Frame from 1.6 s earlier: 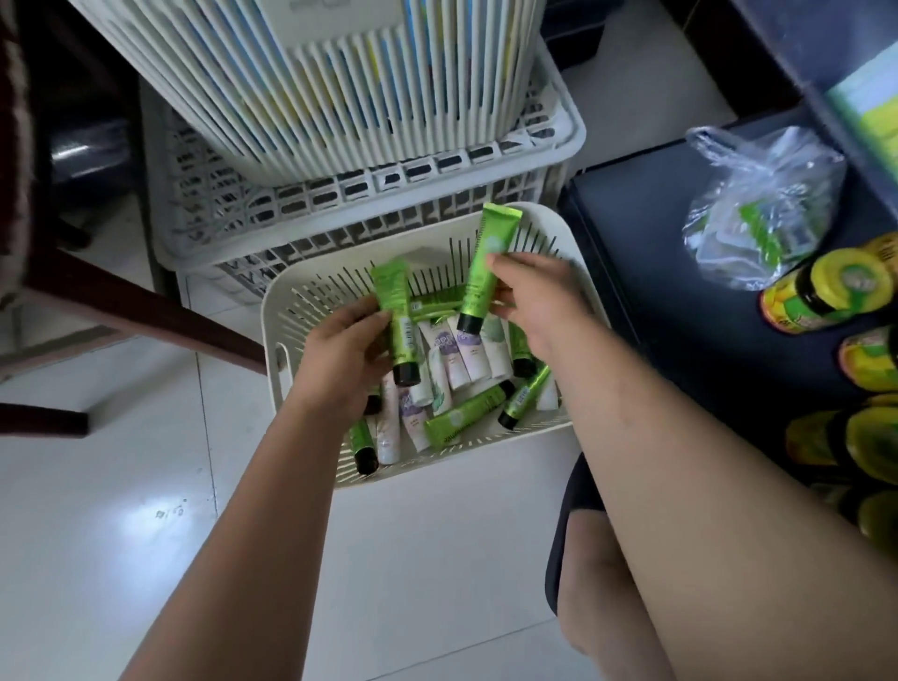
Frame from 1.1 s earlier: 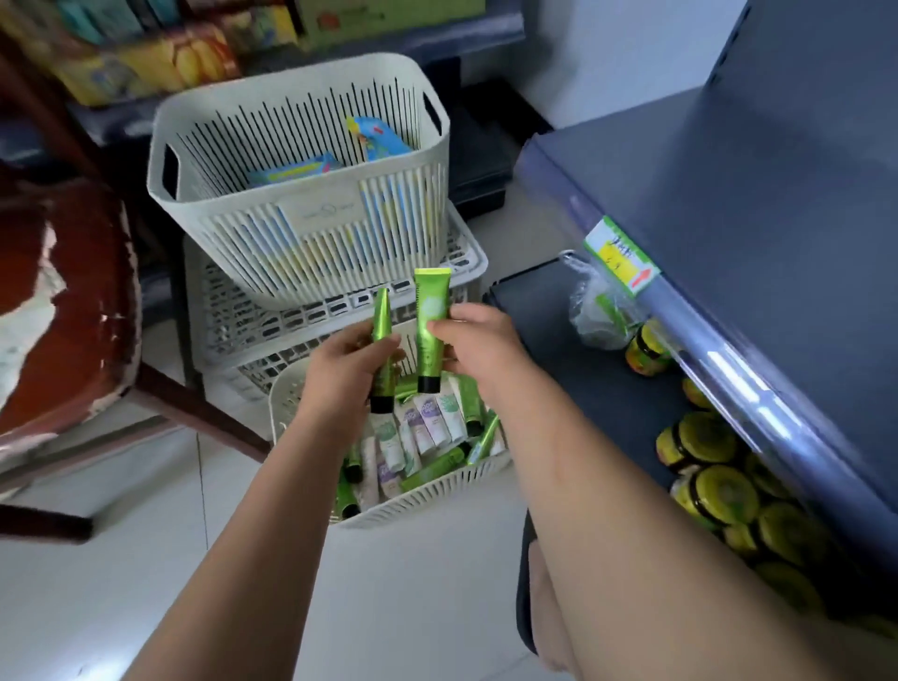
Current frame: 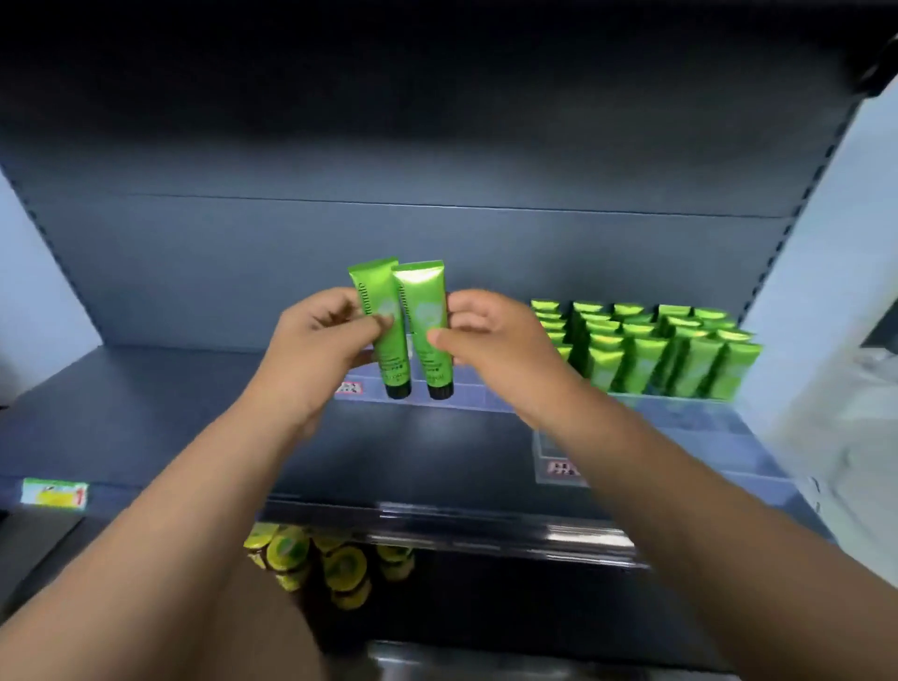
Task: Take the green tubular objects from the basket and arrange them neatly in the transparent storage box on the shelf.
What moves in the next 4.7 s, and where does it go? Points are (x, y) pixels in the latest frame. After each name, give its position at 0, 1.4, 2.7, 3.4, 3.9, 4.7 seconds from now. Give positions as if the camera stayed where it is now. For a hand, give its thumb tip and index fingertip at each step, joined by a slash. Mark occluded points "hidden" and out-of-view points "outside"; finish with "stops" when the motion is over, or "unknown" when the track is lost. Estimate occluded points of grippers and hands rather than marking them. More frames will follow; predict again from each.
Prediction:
green tube with black cap: (384, 327) (668, 373) (653, 385) (652, 388) (652, 388) hidden
green tube with black cap: (428, 327) (733, 368) (721, 394) (721, 404) (721, 404) hidden
left hand: (386, 324)/(388, 317) (670, 351)/(672, 335) (654, 365)/(655, 352) (666, 353)/(632, 334) (441, 388)/(375, 346) outside
right hand: (434, 337)/(429, 317) (724, 358)/(742, 352) (712, 376)/(706, 360) (695, 343)/(693, 316) (486, 383)/(491, 325) outside

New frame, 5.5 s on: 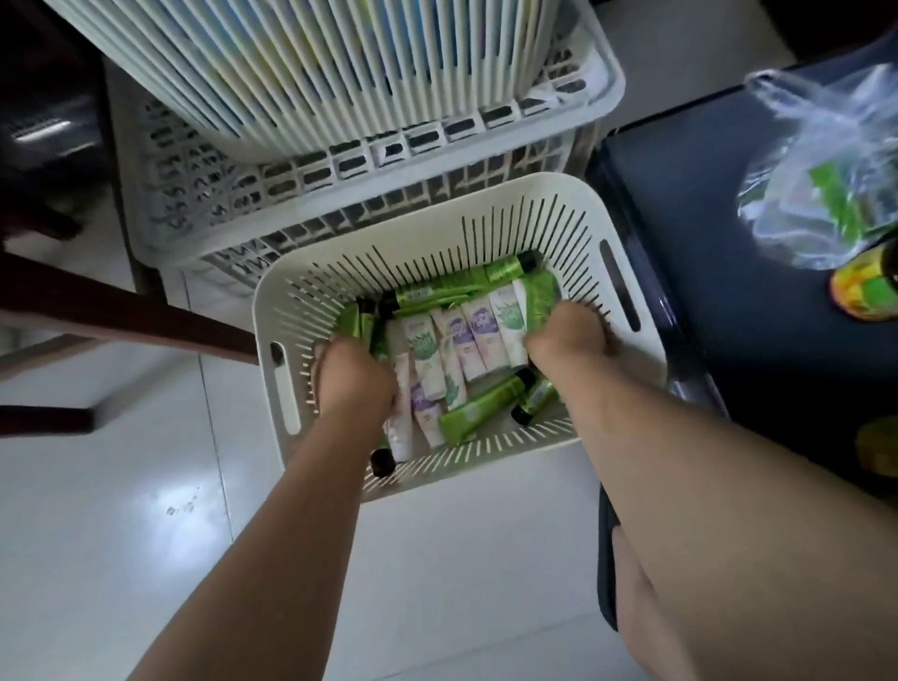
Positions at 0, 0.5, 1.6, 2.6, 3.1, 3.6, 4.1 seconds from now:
green tube with black cap: (365, 330) (383, 329) (481, 329) (566, 227) hidden hidden hidden
green tube with black cap: (540, 305) (523, 320) (519, 328) (609, 180) hidden hidden hidden
left hand: (365, 377)/(347, 360) (385, 330)/(376, 316) (504, 326)/(485, 323) (557, 216)/(598, 228) unknown
right hand: (544, 335)/(547, 335) (529, 347)/(539, 339) (509, 349)/(518, 333) (611, 195)/(602, 203) unknown

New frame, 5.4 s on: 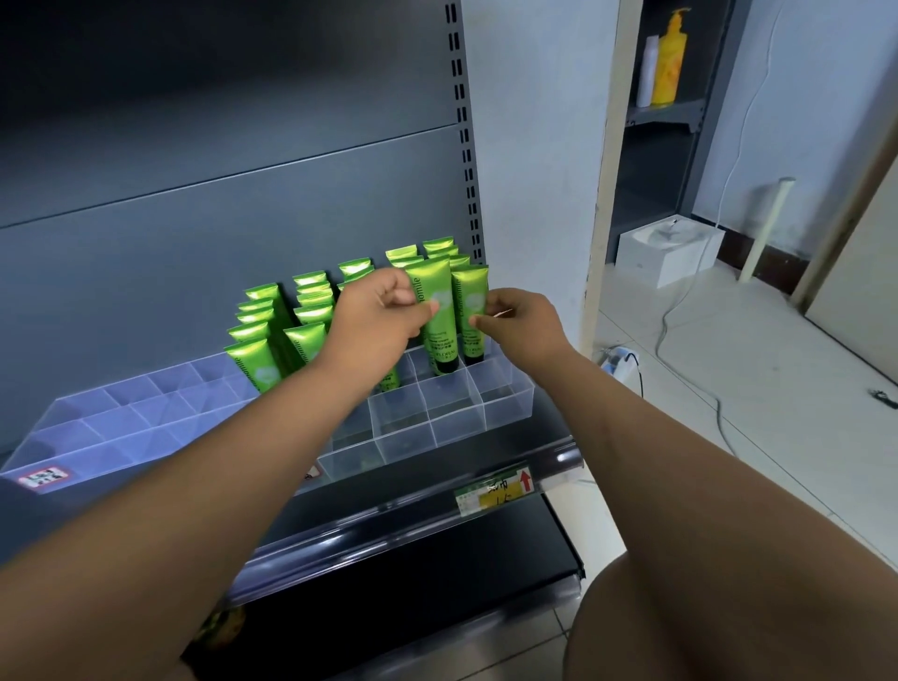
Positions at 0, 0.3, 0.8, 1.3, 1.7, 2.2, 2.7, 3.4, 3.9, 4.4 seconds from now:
green tube with black cap: (436, 313) (437, 319) (444, 321) (461, 310) (471, 320) (483, 326) stops
green tube with black cap: (470, 312) (469, 316) (476, 317) (470, 287) stops
left hand: (430, 303)/(401, 314) (431, 311)/(402, 320) (437, 311)/(407, 323) (455, 307)/(427, 319) (467, 326)/(447, 333) (478, 330)/(467, 323) (471, 333)/(461, 325) (474, 345)/(463, 334) (443, 359)/(428, 358) (78, 553)/(16, 513)
right hand: (475, 321)/(479, 318) (474, 327)/(477, 322) (481, 325)/(486, 310) (506, 305)/(503, 286) (493, 325)/(482, 317) (494, 329)/(496, 325) (487, 328)/(490, 324) (493, 330)/(493, 321) (471, 345)/(500, 339) (118, 522)/(156, 451)

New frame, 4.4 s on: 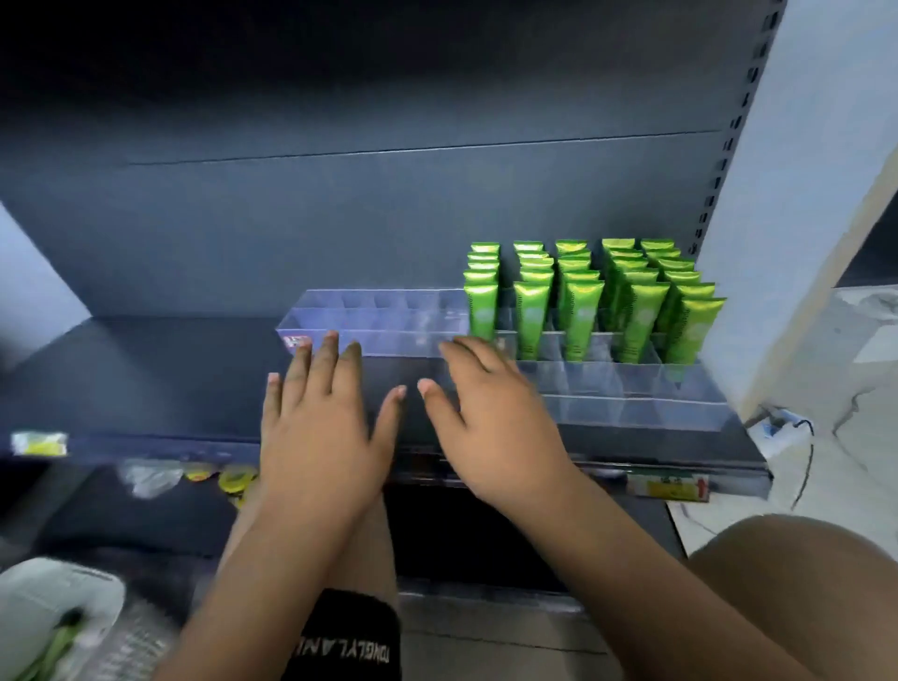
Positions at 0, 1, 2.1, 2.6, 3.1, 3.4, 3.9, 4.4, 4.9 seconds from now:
left hand: (395, 390)/(348, 351) outside outside outside outside outside outside outside outside
right hand: (429, 378)/(445, 341) outside outside outside outside outside outside outside outside

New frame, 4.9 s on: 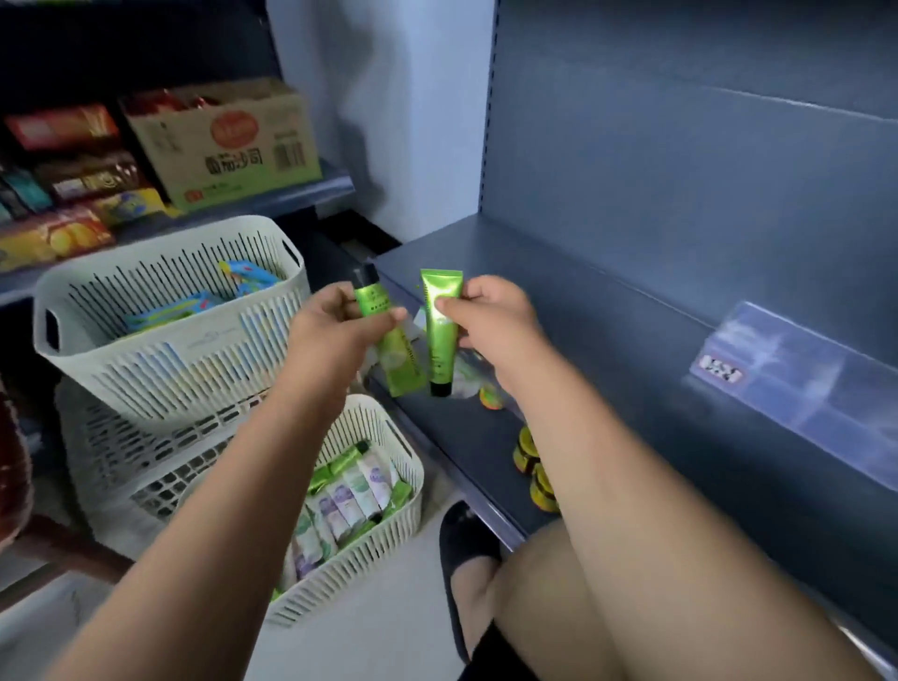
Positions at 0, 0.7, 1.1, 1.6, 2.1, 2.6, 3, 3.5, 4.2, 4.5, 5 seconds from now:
green tube with black cap: (387, 331) outside outside outside outside outside outside outside outside outside outside
green tube with black cap: (442, 330) outside outside hidden hidden hidden outside outside outside outside outside
left hand: (406, 316)/(382, 307) outside outside outside outside outside outside outside outside outside outside
right hand: (436, 306)/(446, 307) outside outside unknown

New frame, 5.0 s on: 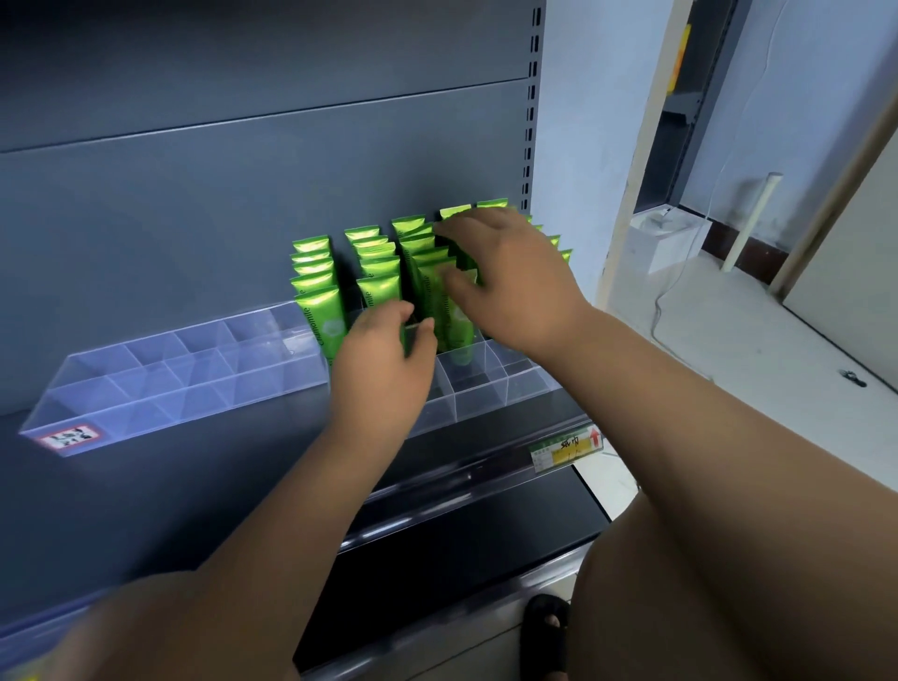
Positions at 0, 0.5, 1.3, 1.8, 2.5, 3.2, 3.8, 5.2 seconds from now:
green tube with black cap: hidden hidden outside outside outside outside outside (180, 351)
green tube with black cap: hidden hidden outside outside outside outside outside (220, 341)
left hand: (424, 322)/(411, 312) (153, 431)/(54, 385) unknown
right hand: (450, 267)/(445, 236) (158, 413)/(173, 334) outside outside outside outside outside (234, 351)/(229, 339)

